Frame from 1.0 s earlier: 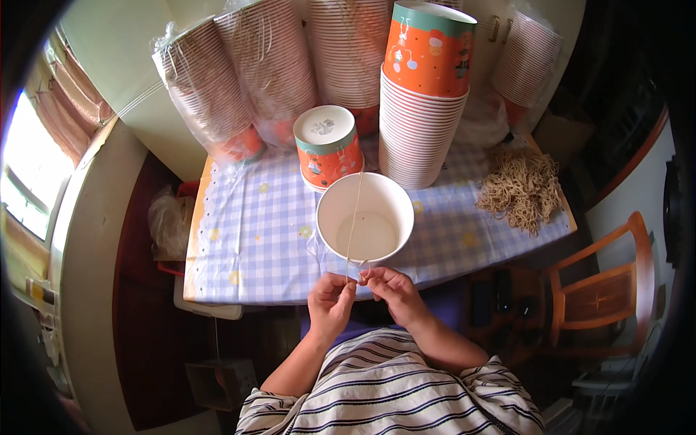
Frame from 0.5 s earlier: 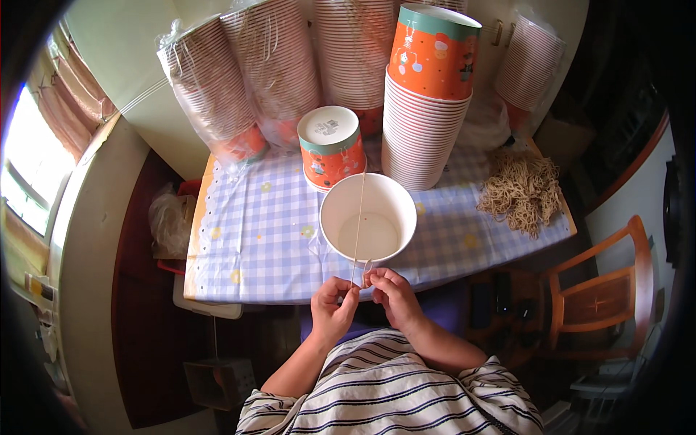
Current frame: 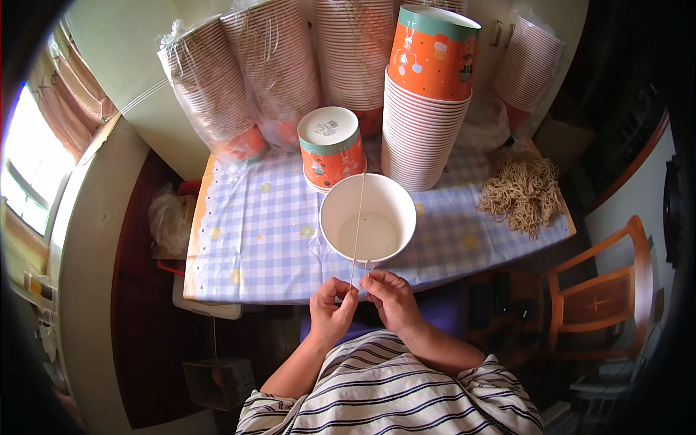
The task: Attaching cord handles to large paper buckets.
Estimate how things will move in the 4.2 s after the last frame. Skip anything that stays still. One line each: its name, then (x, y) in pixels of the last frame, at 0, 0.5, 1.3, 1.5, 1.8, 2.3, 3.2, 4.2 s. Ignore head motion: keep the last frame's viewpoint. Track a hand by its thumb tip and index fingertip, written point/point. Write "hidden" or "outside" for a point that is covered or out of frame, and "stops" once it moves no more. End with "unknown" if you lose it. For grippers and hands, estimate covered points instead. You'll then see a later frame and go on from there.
thin beige cord handle: (355, 250) (352, 250) (338, 250) (338, 249) (338, 249) (341, 249) (344, 251) (349, 218)
left hand: (353, 291)/(350, 294) (352, 291)/(350, 294) (350, 291)/(347, 282) (363, 284)/(363, 273) (366, 287)/(365, 279) (364, 291)/(366, 288) (359, 295)/(363, 282) (346, 258)/(353, 248)
right hand: (369, 281)/(365, 277) (364, 283)/(360, 281) (370, 272)/(368, 271) (374, 271)/(370, 271) (372, 274)/(369, 273) (374, 264)/(371, 264) (390, 272)/(391, 270) (426, 224)/(424, 223)

